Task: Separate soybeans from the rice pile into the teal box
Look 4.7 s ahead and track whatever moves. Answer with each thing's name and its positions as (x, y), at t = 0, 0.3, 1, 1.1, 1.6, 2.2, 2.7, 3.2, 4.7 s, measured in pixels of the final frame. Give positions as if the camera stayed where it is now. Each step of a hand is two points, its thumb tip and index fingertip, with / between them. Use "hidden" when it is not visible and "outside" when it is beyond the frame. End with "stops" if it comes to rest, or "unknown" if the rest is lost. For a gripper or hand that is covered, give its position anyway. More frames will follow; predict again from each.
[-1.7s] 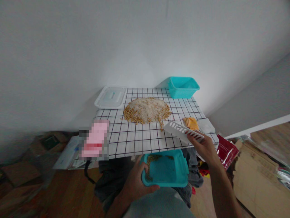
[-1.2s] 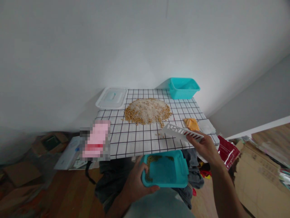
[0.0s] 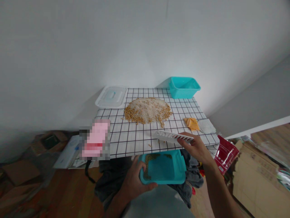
teal plastic box with soybeans: (162, 168) (161, 168) (158, 170) (158, 170) (163, 169) (162, 169) (164, 169) (157, 168) (149, 171)
white slotted plastic scraper: (174, 137) (168, 138) (174, 146) (176, 142) (183, 126) (179, 128) (181, 135) (171, 137) (152, 138)
left hand: (154, 184)/(144, 172) (153, 184)/(143, 172) (150, 186)/(140, 177) (149, 186)/(139, 177) (154, 186)/(144, 175) (154, 186)/(144, 176) (155, 185)/(146, 175) (149, 184)/(139, 175) (139, 185)/(129, 179)
right hand: (178, 140)/(175, 139) (174, 140)/(169, 138) (179, 148)/(174, 147) (181, 143)/(178, 143) (190, 130)/(187, 127) (185, 131)/(183, 131) (187, 138)/(185, 137) (177, 139)/(175, 139) (158, 141)/(155, 141)

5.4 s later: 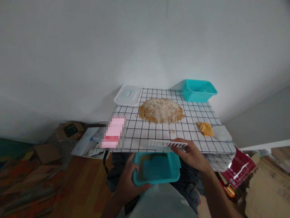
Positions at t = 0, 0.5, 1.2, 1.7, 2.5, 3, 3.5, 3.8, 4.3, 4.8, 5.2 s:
teal plastic box with soybeans: (156, 168) (167, 170) (173, 170) (173, 170) (165, 169) (163, 169) (159, 169) (156, 169) (154, 169) stops
white slotted plastic scraper: (166, 145) (193, 135) (192, 134) (190, 136) (175, 143) (168, 148) (167, 136) (167, 123) (167, 118) (165, 117) (163, 118)
left hand: (147, 181)/(138, 174) (156, 183)/(148, 173) (163, 185)/(155, 172) (163, 186)/(154, 173) (155, 183)/(146, 172) (154, 183)/(144, 173) (149, 185)/(139, 175) (147, 185)/(137, 176) (145, 186)/(135, 176) stops
right hand: (173, 147)/(169, 148) (200, 139)/(196, 136) (199, 138)/(195, 135) (195, 139)/(191, 138) (180, 145)/(177, 145) (174, 149)/(170, 149) (172, 140)/(169, 140) (172, 127)/(170, 124) (171, 122)/(169, 120) (169, 121)/(168, 119) (168, 121)/(166, 119)

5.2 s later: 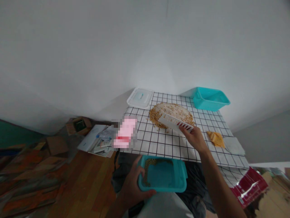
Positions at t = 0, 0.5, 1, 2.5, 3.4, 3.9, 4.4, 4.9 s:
teal plastic box with soybeans: (162, 174) (162, 174) (164, 174) (171, 174) (161, 173) (161, 173) (172, 174) (176, 176)
white slotted plastic scraper: (175, 124) (174, 128) (192, 144) (188, 146) (168, 142) (176, 148) (211, 151) (197, 152)
left hand: (153, 190)/(143, 178) (152, 188)/(143, 177) (155, 188)/(146, 177) (161, 186)/(152, 174) (151, 186)/(141, 176) (150, 184)/(141, 175) (162, 186)/(154, 174) (165, 188)/(157, 174)
right hand: (181, 127)/(178, 125) (181, 131)/(178, 130) (197, 147)/(194, 145) (195, 149)/(190, 147) (174, 143)/(171, 144) (182, 151)/(179, 151) (219, 155)/(214, 150) (205, 156)/(200, 155)

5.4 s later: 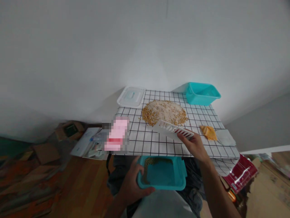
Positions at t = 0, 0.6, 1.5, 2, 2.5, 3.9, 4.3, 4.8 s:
teal plastic box with soybeans: (162, 173) (158, 172) (159, 172) (159, 172) (159, 172) stops
white slotted plastic scraper: (173, 130) (164, 118) (163, 118) (162, 120) (160, 125) (157, 142) (160, 143) (162, 138)
right hand: (179, 135)/(175, 132) (169, 120)/(167, 117) (168, 120)/(164, 117) (167, 122)/(164, 120) (166, 127)/(164, 128) (161, 141)/(158, 141) (163, 142)/(160, 143) (167, 138)/(163, 138)

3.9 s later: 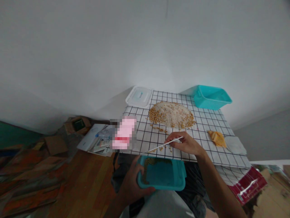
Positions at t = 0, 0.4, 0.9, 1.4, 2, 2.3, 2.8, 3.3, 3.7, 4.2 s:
teal plastic box with soybeans: (161, 173) (162, 173) (162, 173) (169, 174) (170, 176) (167, 175) (163, 175) (162, 174) (164, 174) (169, 175)
white slotted plastic scraper: (165, 144) (168, 145) (171, 140) (194, 144) (183, 143) (174, 145) (168, 147) (171, 151) (171, 155) (178, 155)
left hand: (152, 187)/(142, 176) (151, 186)/(142, 176) (152, 185)/(143, 176) (159, 187)/(150, 174) (160, 190)/(150, 177) (157, 187)/(148, 176) (153, 188)/(143, 177) (152, 188)/(143, 177) (154, 187)/(145, 177) (159, 188)/(150, 176)
right hand: (169, 143)/(166, 143) (171, 145)/(168, 145) (175, 140)/(172, 140) (197, 147)/(193, 145) (188, 146)/(184, 144) (179, 146)/(176, 145) (173, 148)/(170, 147) (174, 151)/(170, 152) (178, 153)/(174, 154) (186, 155)/(181, 154)

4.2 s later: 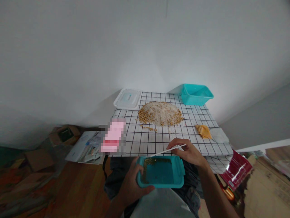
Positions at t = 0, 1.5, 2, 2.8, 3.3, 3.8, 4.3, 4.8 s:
teal plastic box with soybeans: (160, 172) (164, 173) (155, 172) (156, 172) (153, 171) (149, 171) stops
white slotted plastic scraper: (165, 151) (176, 133) (157, 121) (153, 127) (148, 133) (142, 134) (143, 135) (148, 145)
left hand: (152, 186)/(142, 176) (155, 186)/(146, 175) (147, 186)/(136, 178) (146, 185)/(136, 177) (144, 183)/(134, 177) (140, 182)/(130, 176) stops
right hand: (173, 150)/(168, 150) (182, 136)/(179, 135) (163, 122)/(160, 120) (158, 128)/(156, 129) (155, 134)/(152, 134) (149, 134)/(146, 134) (150, 135)/(147, 136) (156, 144)/(150, 144)

